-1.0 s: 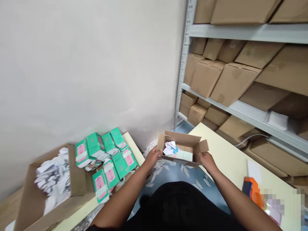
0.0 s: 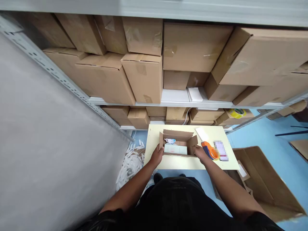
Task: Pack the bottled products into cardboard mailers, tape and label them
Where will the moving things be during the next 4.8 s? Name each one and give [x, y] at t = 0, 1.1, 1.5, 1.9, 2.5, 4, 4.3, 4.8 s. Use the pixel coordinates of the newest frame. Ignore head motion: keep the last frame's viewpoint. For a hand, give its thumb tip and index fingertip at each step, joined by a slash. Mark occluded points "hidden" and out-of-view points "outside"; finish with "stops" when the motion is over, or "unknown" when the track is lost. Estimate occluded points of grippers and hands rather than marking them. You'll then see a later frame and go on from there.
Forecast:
orange and blue tape dispenser: [210, 151] [210, 151] [210, 151] [210, 151] [209, 149] [174, 140] stops
left hand: [164, 146]/[164, 143] [166, 147]/[165, 140] [170, 137]/[171, 132] [168, 142]/[170, 139] [169, 144]/[170, 141] [165, 137]/[166, 140] [166, 138]/[165, 141] [161, 141]/[162, 142]

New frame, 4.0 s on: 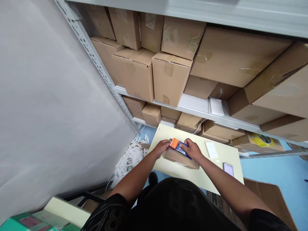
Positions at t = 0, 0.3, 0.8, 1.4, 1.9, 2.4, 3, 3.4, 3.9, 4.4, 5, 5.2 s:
orange and blue tape dispenser: [180, 147] [180, 147] [179, 148] [185, 150] [186, 150] [186, 150] [212, 160] [219, 164] [221, 166] [216, 166] [211, 165] [212, 166]
left hand: [172, 142]/[172, 144] [172, 142]/[171, 145] [167, 144]/[167, 145] [165, 147]/[167, 148] [175, 157]/[175, 141] unknown
right hand: [180, 145]/[186, 146] [179, 145]/[184, 145] [177, 145]/[183, 145] [181, 147]/[187, 147] [180, 146]/[186, 145] [182, 148]/[186, 144] [208, 155]/[213, 156] [215, 159]/[220, 161] [215, 162]/[221, 162] unknown

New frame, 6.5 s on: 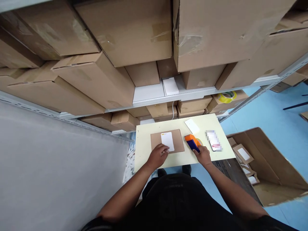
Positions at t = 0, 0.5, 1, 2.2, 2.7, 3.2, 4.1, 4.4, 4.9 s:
small cardboard mailer box: [167, 142] [166, 141] [166, 141] [162, 140] [161, 140] [163, 143] [163, 142] stops
orange and blue tape dispenser: [193, 144] [190, 162] [199, 164] [191, 166] [187, 166] [185, 157] [182, 142] [181, 172] [187, 148]
left hand: [168, 150]/[170, 149] [186, 150]/[183, 152] [193, 155]/[191, 156] [189, 145]/[189, 142] [184, 142]/[186, 138] [151, 150]/[161, 139] [170, 160]/[165, 143] [174, 155]/[166, 140] [170, 156]/[168, 141]
right hand: [194, 150]/[195, 149] [191, 169]/[191, 167] [198, 166]/[202, 172] [194, 159]/[188, 163] [189, 159]/[184, 163] unknown

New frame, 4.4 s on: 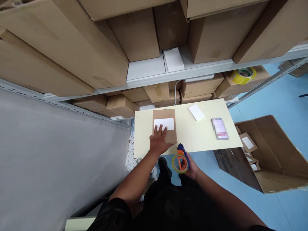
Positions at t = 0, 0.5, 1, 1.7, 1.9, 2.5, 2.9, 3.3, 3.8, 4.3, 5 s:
small cardboard mailer box: [165, 126] [164, 127] [163, 126] [167, 129] [165, 130] [166, 127] [160, 131] stops
orange and blue tape dispenser: [181, 160] [189, 135] [188, 135] [186, 133] [186, 130] [179, 165] [185, 135] [186, 136] [180, 158] [173, 155] [201, 139]
left hand: [174, 143]/[166, 127] [170, 144]/[168, 128] [167, 140]/[164, 123] [171, 150]/[168, 136] [168, 150]/[167, 133] [173, 144]/[166, 128] [167, 146]/[166, 134] unknown
right hand: [185, 151]/[177, 155] [190, 129]/[185, 133] [190, 129]/[186, 134] [190, 128]/[183, 131] [187, 122]/[183, 127] [183, 157]/[177, 160] [187, 128]/[181, 133] [187, 130]/[183, 135] [181, 147]/[177, 154] [172, 149]/[177, 154] [196, 143]/[196, 141]

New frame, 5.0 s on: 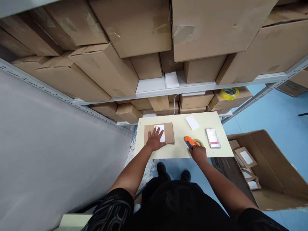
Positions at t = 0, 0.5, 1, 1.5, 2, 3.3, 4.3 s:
orange and blue tape dispenser: [193, 144] [191, 144] [191, 144] [191, 144] [189, 139] [193, 142] hidden
left hand: [166, 142]/[163, 131] [145, 126]/[148, 131] [143, 128]/[146, 128] [144, 131]/[145, 134] [184, 121]/[184, 123] [189, 117]/[187, 116] [187, 117]/[187, 118]
right hand: [189, 149]/[190, 147] [173, 126]/[173, 129] unknown

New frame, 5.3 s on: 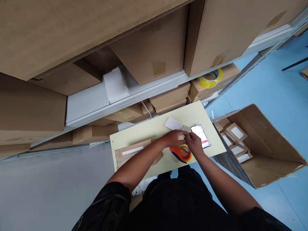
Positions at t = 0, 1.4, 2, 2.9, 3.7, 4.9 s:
white shipping label: [185, 132] [189, 136] [193, 142] [128, 162] [89, 206] [102, 216]
left hand: [185, 141]/[188, 135] [180, 130]/[184, 126] [180, 131]/[182, 126] [105, 185]/[116, 177] [39, 228]/[67, 210] outside/[79, 218]
right hand: [185, 133]/[185, 138] [194, 140]/[195, 143] [199, 148]/[199, 156] [136, 161]/[142, 155] [95, 199]/[110, 185] [103, 213]/[118, 197]

